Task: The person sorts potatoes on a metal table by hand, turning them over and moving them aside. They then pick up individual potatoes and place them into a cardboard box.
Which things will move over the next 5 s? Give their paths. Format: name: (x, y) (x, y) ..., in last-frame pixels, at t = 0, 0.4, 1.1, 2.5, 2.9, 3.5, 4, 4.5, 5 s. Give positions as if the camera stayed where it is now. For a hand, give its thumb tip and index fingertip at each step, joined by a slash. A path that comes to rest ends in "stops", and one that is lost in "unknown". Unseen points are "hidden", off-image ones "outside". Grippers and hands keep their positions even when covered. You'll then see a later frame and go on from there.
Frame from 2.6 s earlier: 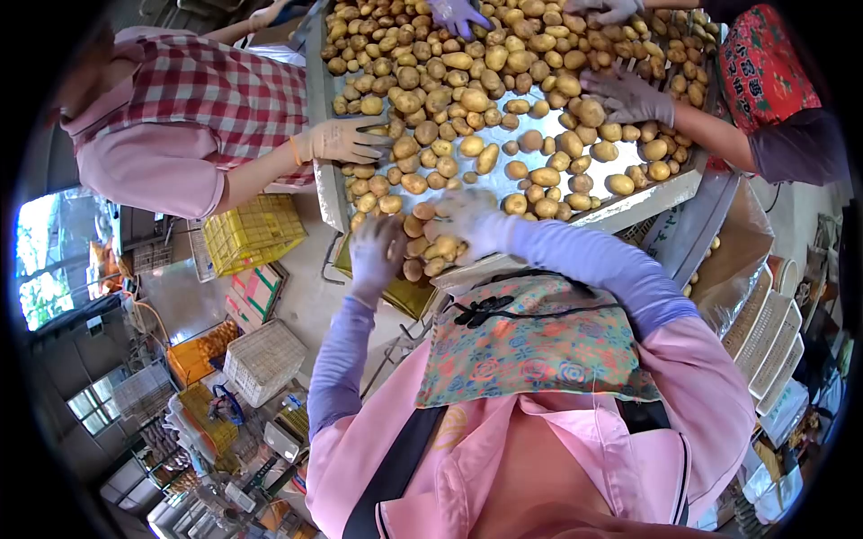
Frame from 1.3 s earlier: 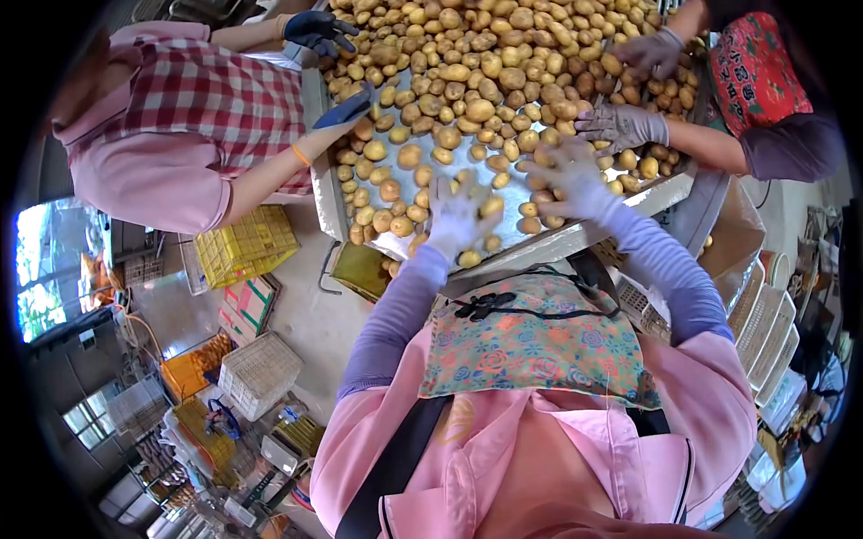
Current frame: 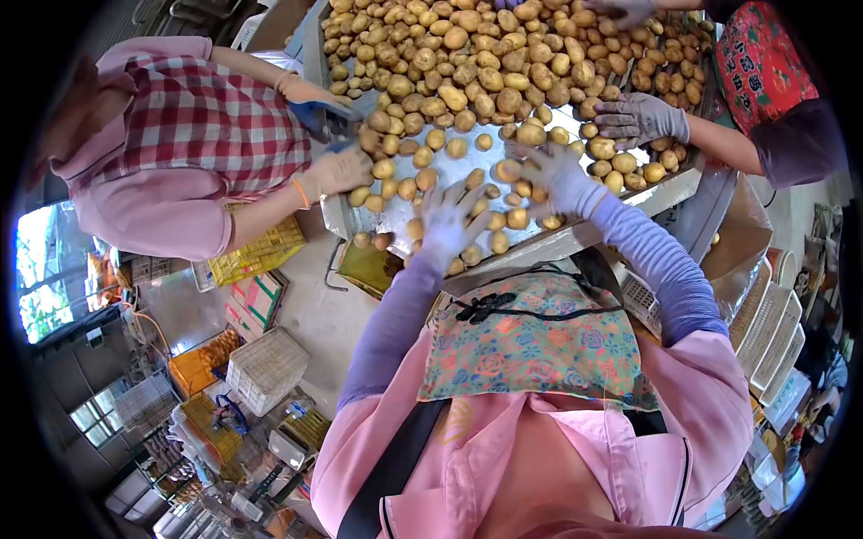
bunch of yellow-brown potatoes: (496, 205) (432, 252) (501, 195) (498, 215) (416, 269) (497, 221) (438, 249) (517, 208) (422, 257)
left hand: (489, 213)/(482, 185) (409, 236)/(394, 208) (481, 219)/(476, 188) (450, 249)/(447, 225) (402, 188)/(384, 167) (464, 258)/(452, 227) (418, 177)/(373, 163) (490, 219)/(483, 188) (384, 229)/(367, 209)
right hand: (531, 214)/(509, 166) (470, 269)/(434, 235) (527, 220)/(527, 167) (528, 224)/(521, 176) (447, 263)/(431, 236) (545, 235)/(532, 177) (468, 243)/(460, 231) (535, 179)/(527, 135) (471, 264)/(439, 229)

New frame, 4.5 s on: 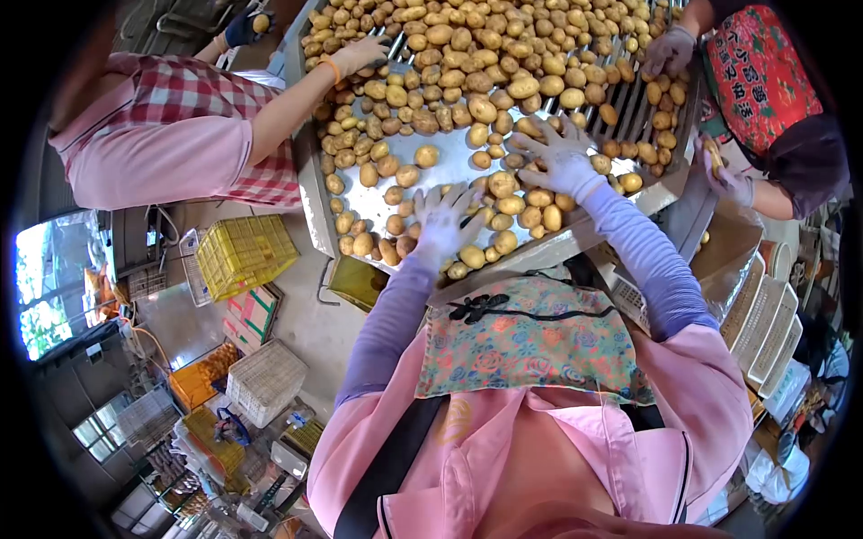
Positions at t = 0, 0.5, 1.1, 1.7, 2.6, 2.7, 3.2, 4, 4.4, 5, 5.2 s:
bunch of yellow-brown potatoes: (510, 205) (416, 258) (477, 167) (429, 241) (468, 238) (459, 243) (445, 246) (500, 162) (428, 247) (459, 220) (449, 243)
left hand: (483, 217)/(475, 187) (378, 231)/(360, 212) (458, 142)/(437, 113) (397, 236)/(379, 210) (427, 250)/(422, 223) (408, 262)/(406, 234) (458, 228)/(453, 195) (478, 194)/(474, 162) (411, 198)/(395, 173) (420, 226)/(418, 209) (446, 192)/(446, 176)
right hand: (526, 174)/(516, 132) (466, 263)/(432, 229) (498, 84)/(507, 42) (475, 257)/(459, 212) (569, 214)/(552, 158) (547, 223)/(518, 174) (463, 246)/(461, 240) (512, 124)/(499, 90) (457, 259)/(438, 232) (506, 235)/(481, 211) (478, 250)/(458, 226)

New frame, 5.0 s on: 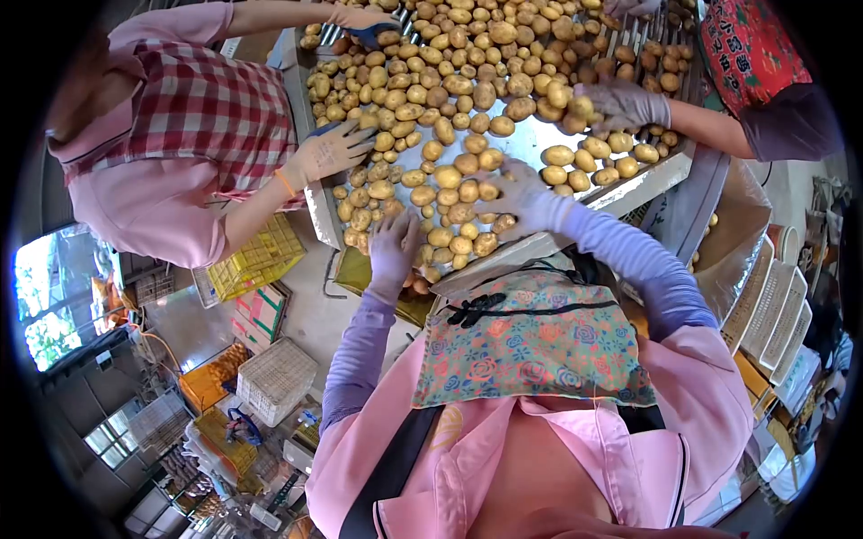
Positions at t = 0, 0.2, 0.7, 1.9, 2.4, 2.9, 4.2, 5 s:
bunch of yellow-brown potatoes: (456, 216) (447, 239) (433, 217) (453, 210) (493, 199) (416, 247) (435, 187) (410, 261)
left hand: (418, 223)/(415, 206) (442, 189)/(441, 173) (524, 226)/(531, 193) (431, 168)/(415, 137) (459, 224)/(453, 194) (396, 164)/(370, 147) (408, 143)/(378, 129) (376, 229)/(356, 209)
right hand: (503, 229)/(477, 206) (476, 244)/(456, 222) (632, 199)/(627, 185) (500, 211)/(498, 206) (512, 200)/(496, 159) (449, 275)/(436, 271) (620, 128)/(633, 112) (449, 261)/(419, 221)

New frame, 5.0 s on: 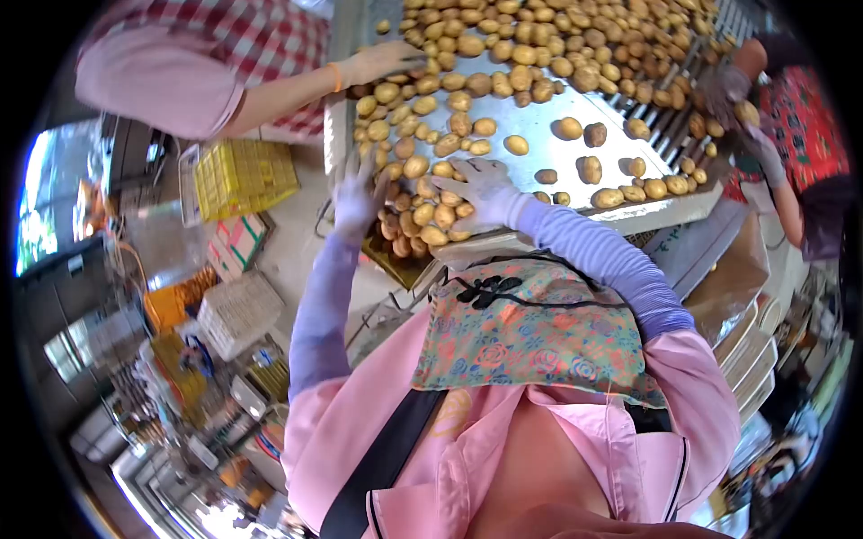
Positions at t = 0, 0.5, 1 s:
bunch of yellow-brown potatoes: (421, 216) (480, 183) (504, 175)
left hand: (393, 173)/(377, 147) (427, 178)/(412, 142) (499, 133)/(480, 104)
right hand: (463, 226)/(443, 177) (565, 43)/(574, 15) (550, 170)/(541, 126)

